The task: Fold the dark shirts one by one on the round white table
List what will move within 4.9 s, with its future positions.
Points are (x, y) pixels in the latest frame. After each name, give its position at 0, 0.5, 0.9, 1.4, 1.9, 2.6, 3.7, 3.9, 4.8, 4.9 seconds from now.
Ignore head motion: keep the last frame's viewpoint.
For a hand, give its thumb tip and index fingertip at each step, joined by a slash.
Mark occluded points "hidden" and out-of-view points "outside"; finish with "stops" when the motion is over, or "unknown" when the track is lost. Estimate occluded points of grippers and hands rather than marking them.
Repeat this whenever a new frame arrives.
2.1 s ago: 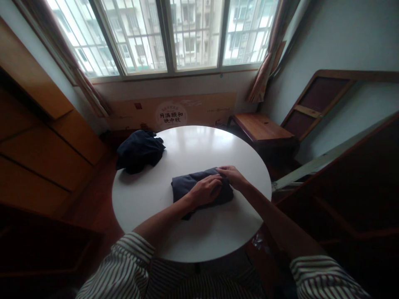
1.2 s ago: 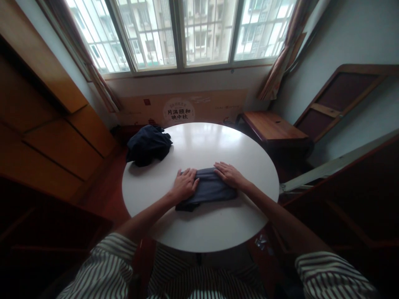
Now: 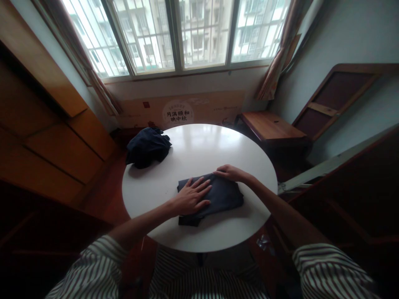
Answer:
folded gray-blue shirt: (209, 196) (209, 196) (210, 195) (206, 182) (199, 186) (200, 186) (227, 157) (227, 158) (245, 148) (245, 147)
left hand: (211, 204)/(215, 188) (201, 192)/(204, 183) (199, 202)/(196, 183) (176, 180)/(190, 176) (198, 166)/(196, 163) (194, 166)/(195, 163) (217, 163)/(218, 156) (216, 162)/(218, 157) stops
right hand: (213, 173)/(219, 179) (206, 179)/(204, 175) (218, 183)/(219, 171) (220, 183)/(223, 182) (204, 217)/(195, 195) (210, 205)/(204, 202) (238, 177)/(224, 166) (239, 171)/(223, 165) (245, 161)/(242, 154) (242, 156)/(240, 150)

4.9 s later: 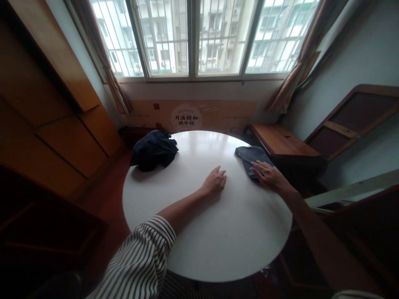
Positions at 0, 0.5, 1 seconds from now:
left hand: (226, 177)/(226, 172) (204, 167)/(206, 161) (164, 151)/(165, 143)
right hand: (251, 172)/(250, 165) (242, 181)/(246, 172) (213, 190)/(211, 180)

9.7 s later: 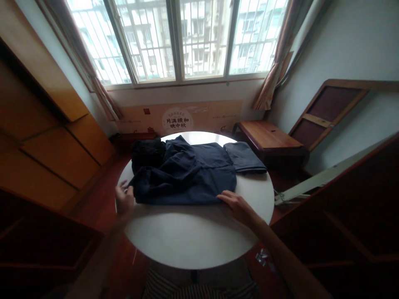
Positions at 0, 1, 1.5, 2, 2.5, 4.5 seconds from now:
navy short-sleeved button-up shirt: (186, 173) (191, 204) (188, 209) (191, 186) (202, 175) hidden
right hand: (226, 203)/(215, 201) (206, 183)/(199, 169) (207, 165)/(208, 170) (233, 113)/(236, 120) (232, 176)/(222, 177) unknown

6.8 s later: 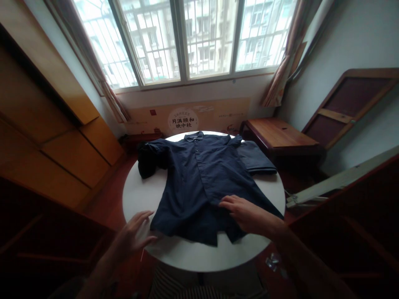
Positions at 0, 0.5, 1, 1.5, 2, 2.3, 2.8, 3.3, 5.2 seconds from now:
navy short-sleeved button-up shirt: (204, 184) (205, 185) (202, 184) (201, 186) (202, 185) (202, 185) (201, 184) (201, 186) (201, 193)
left hand: (151, 232)/(154, 213) (162, 221)/(168, 215) (141, 226)/(149, 223) (160, 233)/(171, 228) (164, 238)/(165, 241) (160, 231)/(165, 231) (158, 230)/(163, 227) (177, 233)/(179, 234) (146, 141)/(143, 139)
right hand: (235, 213)/(219, 208) (277, 222)/(259, 206) (280, 218)/(262, 212) (241, 221)/(232, 220) (259, 239)/(251, 246) (247, 238)/(240, 237) (249, 231)/(236, 227) (225, 229)/(227, 234) (164, 228)/(153, 213)

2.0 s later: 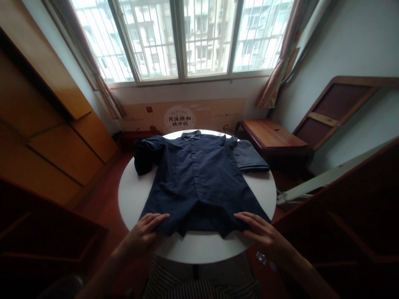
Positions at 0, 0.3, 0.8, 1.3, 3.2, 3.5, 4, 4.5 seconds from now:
navy short-sleeved button-up shirt: (198, 182) (198, 182) (198, 181) (197, 183) (197, 190) (196, 190) stops
left hand: (161, 233)/(162, 236) (157, 226)/(162, 226) (155, 225)/(160, 222) (174, 228)/(176, 229) (143, 138)/(139, 136) (142, 139)/(136, 138) (142, 137)/(138, 136) (177, 147)/(180, 144)
right hand: (252, 231)/(244, 238) (240, 232)/(234, 231) (243, 224)/(231, 221) (221, 223)/(222, 228) (161, 223)/(150, 209) (163, 232)/(149, 219) (157, 229)/(151, 234) (160, 249)/(151, 245)

